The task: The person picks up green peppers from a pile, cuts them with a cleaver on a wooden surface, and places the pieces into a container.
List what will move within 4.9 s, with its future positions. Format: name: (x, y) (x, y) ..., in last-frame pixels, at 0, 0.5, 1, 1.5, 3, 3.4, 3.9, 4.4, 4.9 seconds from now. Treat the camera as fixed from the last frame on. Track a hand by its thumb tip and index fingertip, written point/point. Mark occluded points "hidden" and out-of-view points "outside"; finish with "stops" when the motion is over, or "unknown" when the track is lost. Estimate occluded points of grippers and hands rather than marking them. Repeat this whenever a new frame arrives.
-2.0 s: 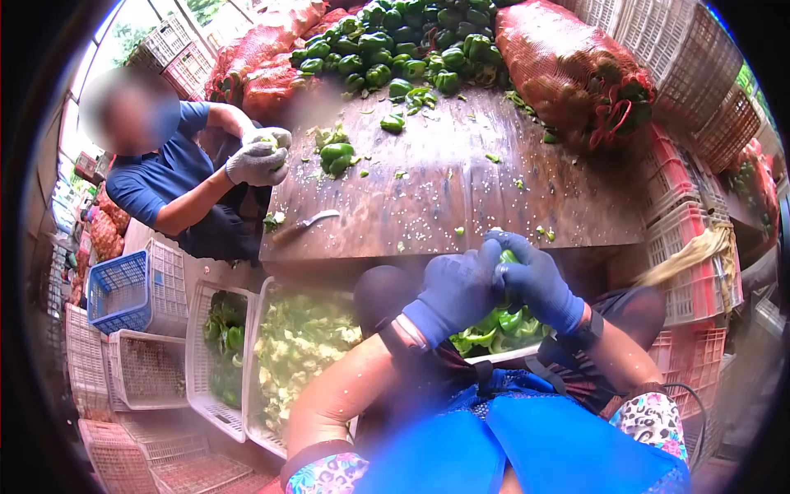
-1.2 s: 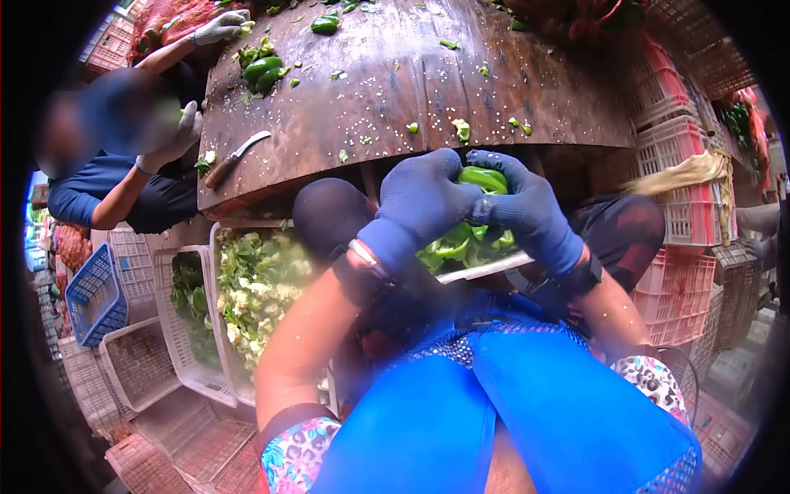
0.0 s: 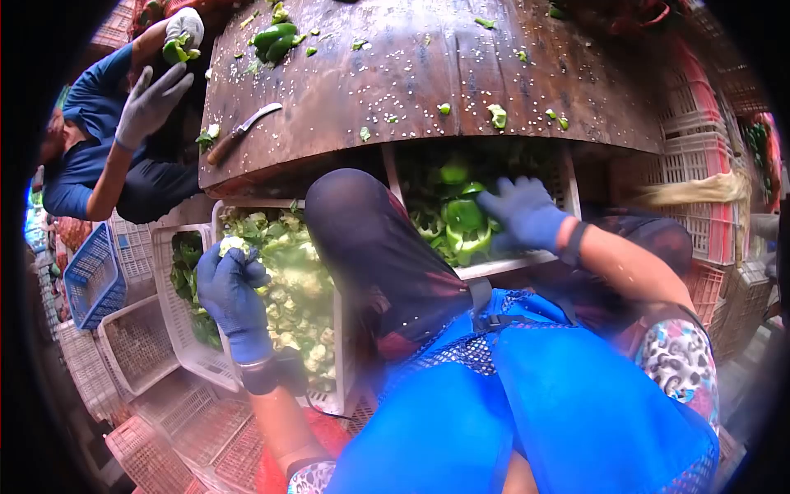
pale pepper core: (233, 248) (260, 259) (262, 260) (323, 259) hidden hidden hidden hidden hidden
left hand: (232, 251)/(232, 237) (260, 264)/(256, 247) (256, 272)/(254, 248) (329, 269)/(302, 228) (307, 154)/(301, 124) (334, 85)/(332, 58) (330, 93)/(326, 64) (301, 114)/(305, 80) (408, 101)/(415, 70)
right hand: (501, 237)/(487, 198) (501, 196)/(504, 182) (496, 182)/(494, 170) (389, 268)/(368, 224) (504, 49)/(496, 35) outside outside (601, 101)/(597, 84) (739, 141)/(742, 142)

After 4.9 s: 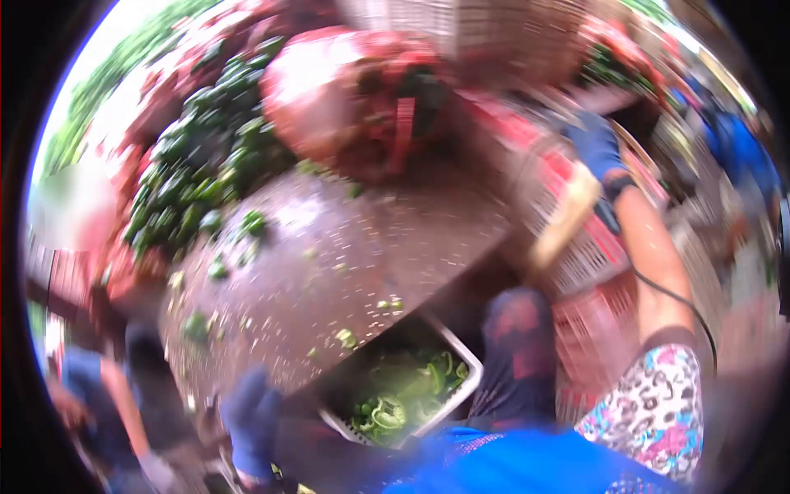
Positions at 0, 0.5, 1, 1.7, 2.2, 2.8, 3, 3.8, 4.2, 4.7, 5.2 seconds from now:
cleaver: hidden (538, 81) (249, 186) (269, 189) (220, 237) (306, 46) (305, 49) (305, 73) (321, 81) (267, 97) (296, 173)
green bell pepper: (254, 224) (254, 224) (254, 224) (254, 224) (207, 288) (207, 280) stops
green bell pepper: hidden hidden hidden hidden hidden hidden hidden (213, 118) (248, 123) (236, 140) (235, 158)
left hand: (268, 391)/(259, 373) (275, 395)/(262, 378) (253, 319)/(235, 304) (257, 315)/(241, 298) (250, 319)/(235, 300) outside unknown
right hand: (565, 126)/(571, 120) (554, 100)/(548, 99) (280, 222)/(278, 206) (283, 220)/(287, 208) (223, 248)/(238, 249) (315, 57)/(317, 60) (313, 61)/(317, 64) (313, 84)/(319, 86) (319, 94)/(327, 93) (262, 111)/(268, 107) (295, 193)/(298, 189)

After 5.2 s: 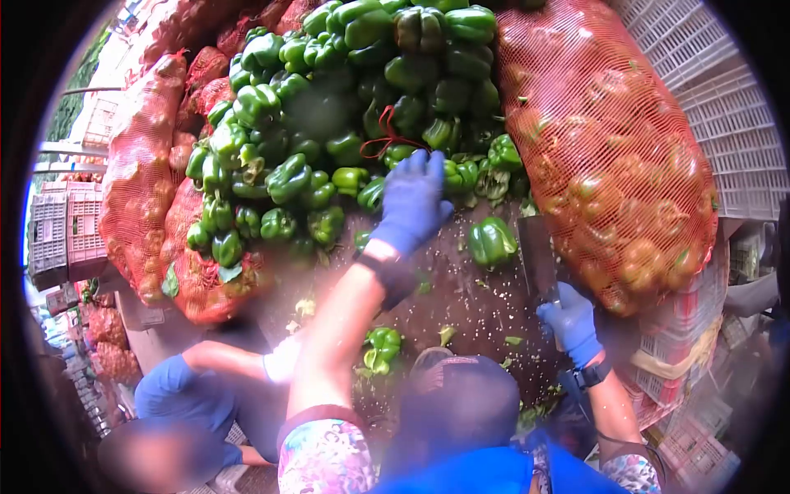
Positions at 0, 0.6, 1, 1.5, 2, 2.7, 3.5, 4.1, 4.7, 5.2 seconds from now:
cleaver: (538, 259) (515, 268) (550, 251) (540, 257) (636, 225) (547, 184) (524, 256) (531, 254) (455, 258) (499, 167)
long green pepper: hidden hidden hidden hidden (337, 227) (375, 235) hidden hidden hidden hidden
green bell pepper: hidden hidden hidden hidden hidden hidden hidden hidden (250, 238) (296, 225)
left hand: (445, 201)/(437, 153) (441, 186)/(407, 148) (449, 152)/(424, 131) (463, 200)/(449, 169) (509, 242)/(476, 161) (353, 225)/(348, 213) (360, 183)/(356, 160) (307, 215)/(271, 196) (371, 241)/(311, 202) (305, 232)/(271, 215)
right hand: (542, 308)/(542, 296) (521, 303)/(520, 293) (546, 308)/(546, 301) (536, 303)/(536, 294) (569, 282)/(569, 269) (545, 275)/(545, 252) (526, 316)/(530, 301) (534, 303)/(532, 295) (474, 299)/(472, 288) (482, 277)/(490, 257)

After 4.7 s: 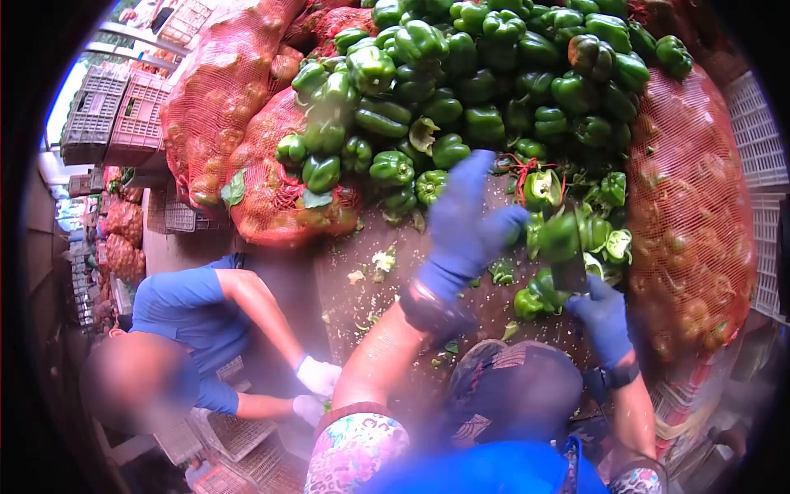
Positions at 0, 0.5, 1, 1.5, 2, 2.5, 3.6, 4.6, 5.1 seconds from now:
cleaver: (568, 262) (667, 205) (603, 261) (574, 275) (590, 271) (564, 274) (587, 256) (696, 176) (579, 255)
green bell pepper: (391, 168) (442, 175) (562, 246) hidden hidden hidden hidden hidden hidden
green bell pepper: (451, 151) (451, 151) (451, 151) (451, 151) (474, 178) (549, 226) hidden hidden hidden
green bell pepper: (321, 172) (321, 172) (321, 172) (321, 172) (321, 172) (321, 172) (325, 168) (401, 182) (408, 224)
left hand: (519, 219)/(484, 159) (462, 185)/(415, 154) (445, 195)/(430, 161) (469, 198)/(440, 141) (476, 192)/(461, 161) (519, 235)/(472, 155) (339, 180)/(311, 164) (416, 194)/(375, 169) (420, 218)/(399, 199)
right hand: (574, 304)/(573, 294) (628, 283)/(636, 269) (597, 312)/(595, 300) (577, 318)/(577, 301) (581, 323)/(582, 305) (579, 298)/(579, 287) (580, 311)/(579, 294) (643, 269)/(654, 244) (570, 314)/(571, 292)

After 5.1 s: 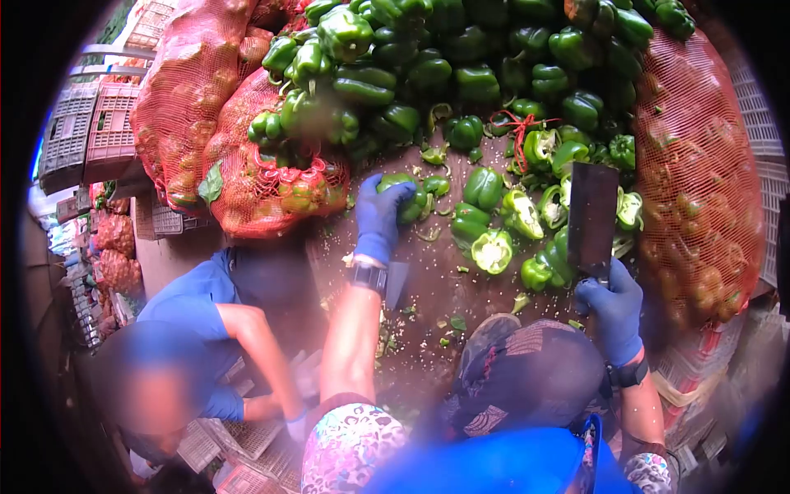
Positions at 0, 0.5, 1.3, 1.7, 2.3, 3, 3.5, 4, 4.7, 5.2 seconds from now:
cleaver: (592, 222) (581, 231) (520, 198) (586, 204) (582, 212) (577, 218) (676, 136) (572, 221) (663, 70) (542, 217)
green bell pepper: hidden hidden hidden hidden hidden (360, 158) (444, 153) (561, 149) stops
green bell pepper: hidden hidden hidden (392, 122) (392, 122) (392, 122) (392, 122) (397, 118) (432, 156) (495, 151)
long green pepper: (364, 86) (364, 86) (364, 86) (364, 86) (364, 86) (364, 86) (364, 86) (364, 86) (364, 86) (369, 145)
left hand: (414, 190)/(390, 171) (380, 159)/(320, 134) (455, 209)/(388, 154) (315, 120)/(285, 110) (370, 127)/(326, 108) (377, 154)/(356, 137) (460, 181)/(411, 138) (417, 124)/(382, 119) (431, 170)/(426, 164) (388, 154)/(374, 121)
right hand: (587, 287)/(586, 263) (587, 290)/(582, 272) (545, 247)/(539, 225) (589, 267)/(583, 243) (587, 271)/(579, 244) (580, 274)/(571, 262) (599, 225)/(605, 205) (578, 279)/(571, 262) (638, 189)/(637, 160) (557, 274)/(550, 247)

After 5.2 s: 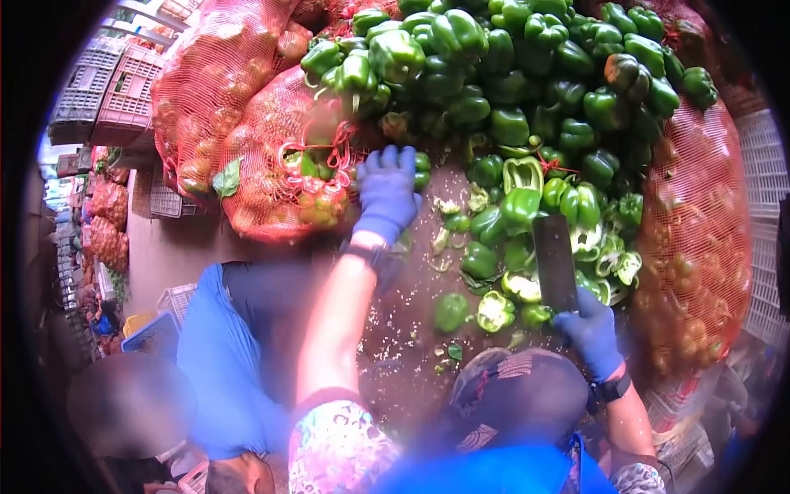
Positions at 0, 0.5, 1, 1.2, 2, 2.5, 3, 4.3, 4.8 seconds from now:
cleaver: (554, 264) (611, 175) (578, 265) (627, 182) (660, 178) (586, 276) (549, 267) (597, 273) (588, 279)
long green pepper: (401, 170) (510, 181) (555, 162) stops
green bell pepper: hidden hidden (350, 74) (365, 130) hidden hidden hidden hidden hidden
green bell pepper: (396, 56) (396, 56) (396, 56) (396, 56) (429, 111) hidden hidden hidden hidden
green bell pepper: hidden hidden hidden hidden (467, 98) (474, 106) (481, 175) hidden hidden
green bell pepper: hidden hidden hidden hidden hidden hidden hidden (451, 151) (470, 229)
left hand: (414, 182)/(407, 146) (512, 224)/(458, 148) (372, 86)/(340, 73) (395, 144)/(355, 120) (467, 131)/(402, 87) (494, 113)/(461, 79) (481, 205)/(414, 132) (466, 144)/(436, 138) (458, 181)/(431, 157)
right hand: (561, 317)/(557, 292) (577, 274)/(579, 252) (577, 322)/(576, 294) (608, 277)/(607, 251) (621, 268)/(627, 234) (584, 330)/(581, 308) (557, 294)/(557, 281) (592, 328)/(592, 313) (584, 331)/(582, 312)

